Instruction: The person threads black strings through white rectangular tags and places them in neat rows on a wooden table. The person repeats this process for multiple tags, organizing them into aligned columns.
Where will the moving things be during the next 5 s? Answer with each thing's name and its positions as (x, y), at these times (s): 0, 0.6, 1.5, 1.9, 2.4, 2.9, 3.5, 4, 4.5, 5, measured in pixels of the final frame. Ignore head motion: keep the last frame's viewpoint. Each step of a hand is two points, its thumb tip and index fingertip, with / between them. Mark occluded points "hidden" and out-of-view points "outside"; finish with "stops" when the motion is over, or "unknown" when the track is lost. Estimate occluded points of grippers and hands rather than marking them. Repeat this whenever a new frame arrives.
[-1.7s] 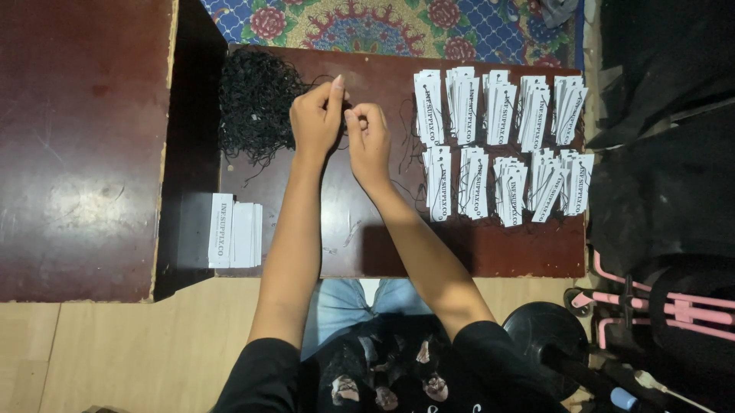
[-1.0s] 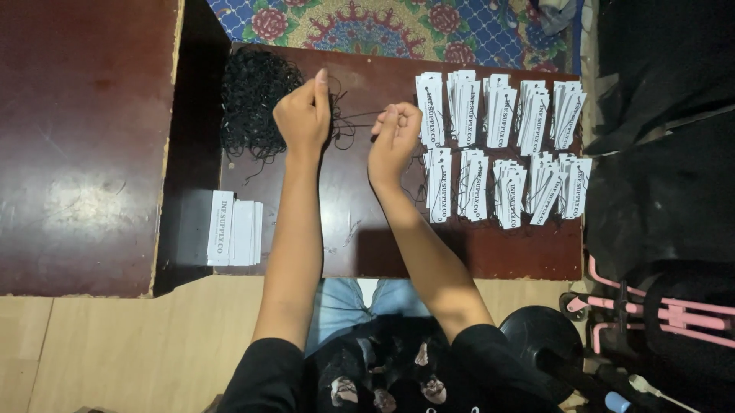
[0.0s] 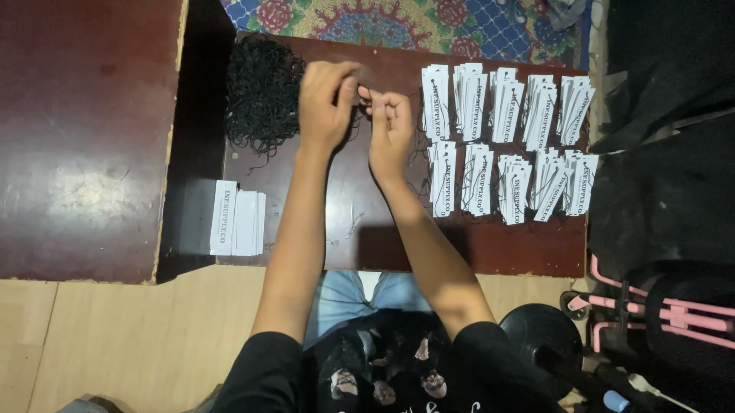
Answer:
white printed tag: (246, 223) (246, 223) (246, 223) (246, 223) (246, 223) (246, 223) (244, 222) (392, 110) (395, 101) (387, 96)
thin black string: (359, 107) (371, 112) (354, 116) (339, 110) (357, 113) hidden hidden hidden hidden hidden
left hand: (349, 77)/(358, 70) (356, 80)/(372, 75) (357, 76)/(365, 78) (261, 58)/(272, 57) (353, 74)/(360, 80) (383, 91)/(384, 95) (380, 88)/(381, 92) (368, 75)/(376, 81) (382, 88)/(388, 88) (382, 91)/(389, 91)
right hand: (378, 103)/(375, 104) (405, 104)/(399, 101) (362, 111)/(364, 113) (364, 119)/(367, 127) (362, 121)/(359, 115) (262, 192)/(259, 180) (252, 204)/(248, 182) (403, 100)/(428, 80) (393, 99)/(390, 84) (393, 96)/(388, 80)

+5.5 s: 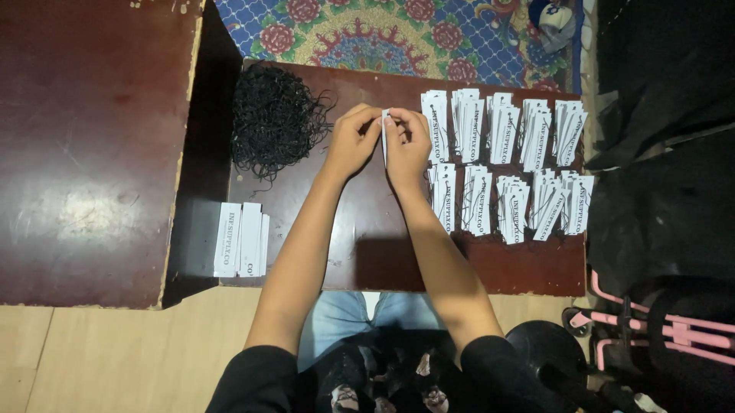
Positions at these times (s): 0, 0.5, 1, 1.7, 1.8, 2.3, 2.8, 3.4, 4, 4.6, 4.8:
white printed tag: (385, 138) (375, 131) (358, 111) (358, 110) (358, 109) (363, 108) (497, 150) (492, 201) (477, 202) stops
thin black string: hidden hidden hidden hidden hidden hidden hidden hidden (358, 142) (337, 130) (349, 134)
left hand: (382, 118)/(391, 117) (369, 107)/(374, 108) (337, 92)/(341, 98) (339, 92)/(343, 95) (339, 92)/(343, 94) (337, 92)/(348, 100) (346, 90)/(369, 100) (350, 90)/(372, 101) (325, 91)/(352, 97) (294, 84)/(324, 91) (335, 94)/(343, 124)
right hand: (388, 120)/(389, 112) (384, 121)/(383, 124) (354, 177)/(352, 180) (361, 133)/(363, 117) (364, 131)/(363, 116) (364, 132)/(364, 118) (482, 171)/(497, 163) (481, 222)/(492, 214) (464, 203)/(468, 200) (348, 151)/(352, 153) (359, 140)/(360, 142)

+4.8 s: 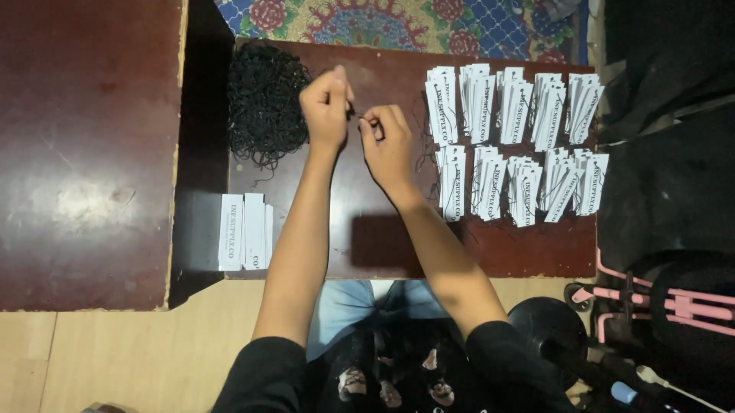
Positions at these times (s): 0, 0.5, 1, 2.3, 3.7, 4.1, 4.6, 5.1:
white printed tag: (254, 231) (254, 231) (254, 231) (254, 231) (395, 107) (395, 109) (392, 108) (389, 105)
thin black string: (355, 116) (385, 110) (359, 119) hidden hidden hidden hidden hidden
left hand: (340, 72)/(348, 105) (384, 87)/(393, 105) (313, 68)/(331, 70) (385, 87)/(374, 113) (381, 90)/(385, 102) (384, 93)/(391, 101) (381, 98)/(393, 101) (379, 91)/(390, 100)
right hand: (365, 121)/(366, 123) (386, 112)/(387, 113) (375, 136)/(379, 136) (249, 210)/(256, 189) (402, 108)/(395, 97) (404, 110)/(391, 99) (401, 112)/(388, 101) (407, 123)/(388, 102)

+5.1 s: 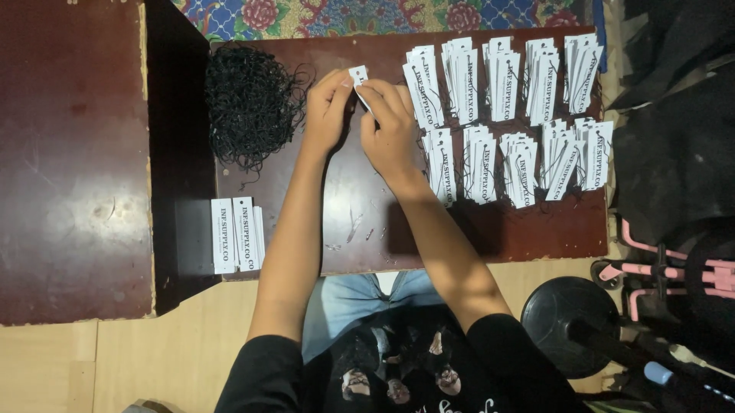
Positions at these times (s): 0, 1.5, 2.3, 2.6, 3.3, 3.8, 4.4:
white printed tag: (363, 92) (362, 92) (363, 119) (360, 112) (341, 88) (357, 95) (329, 87)
thin black string: hidden hidden hidden hidden (355, 99) (346, 110) (336, 121)
left hand: (349, 79)/(363, 86) (343, 88)/(362, 90) (356, 92)/(363, 108) (354, 84)/(362, 97) (331, 68)/(347, 62) (351, 74)/(365, 76) (309, 64)/(327, 58)
right hand: (382, 108)/(359, 89) (381, 104)/(360, 93) (371, 98)/(368, 100) (371, 106)/(372, 109) (357, 102)/(360, 91) (367, 109)/(366, 118) (352, 132)/(353, 134)

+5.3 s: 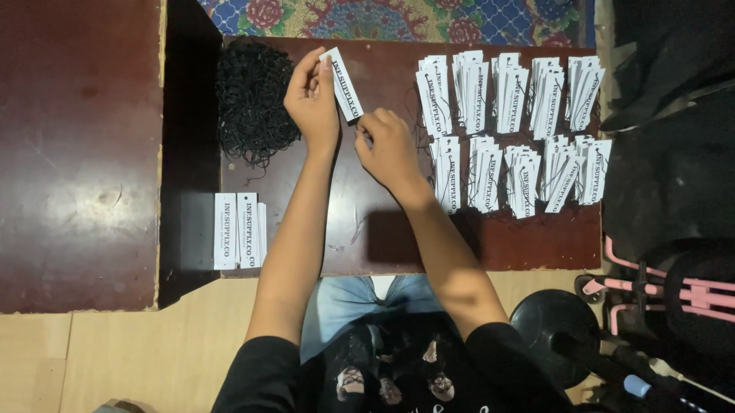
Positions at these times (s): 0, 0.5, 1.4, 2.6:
white printed tag: (343, 85) (350, 82) (362, 85) (528, 185)
thin black string: (351, 123) (353, 97) hidden hidden
left hand: (325, 63)/(324, 52) (332, 64)/(330, 53) (342, 70)/(344, 58) (336, 66)/(345, 56)
right hand: (363, 132)/(364, 136) (382, 121)/(380, 118) (371, 110)/(368, 98) (524, 205)/(536, 201)

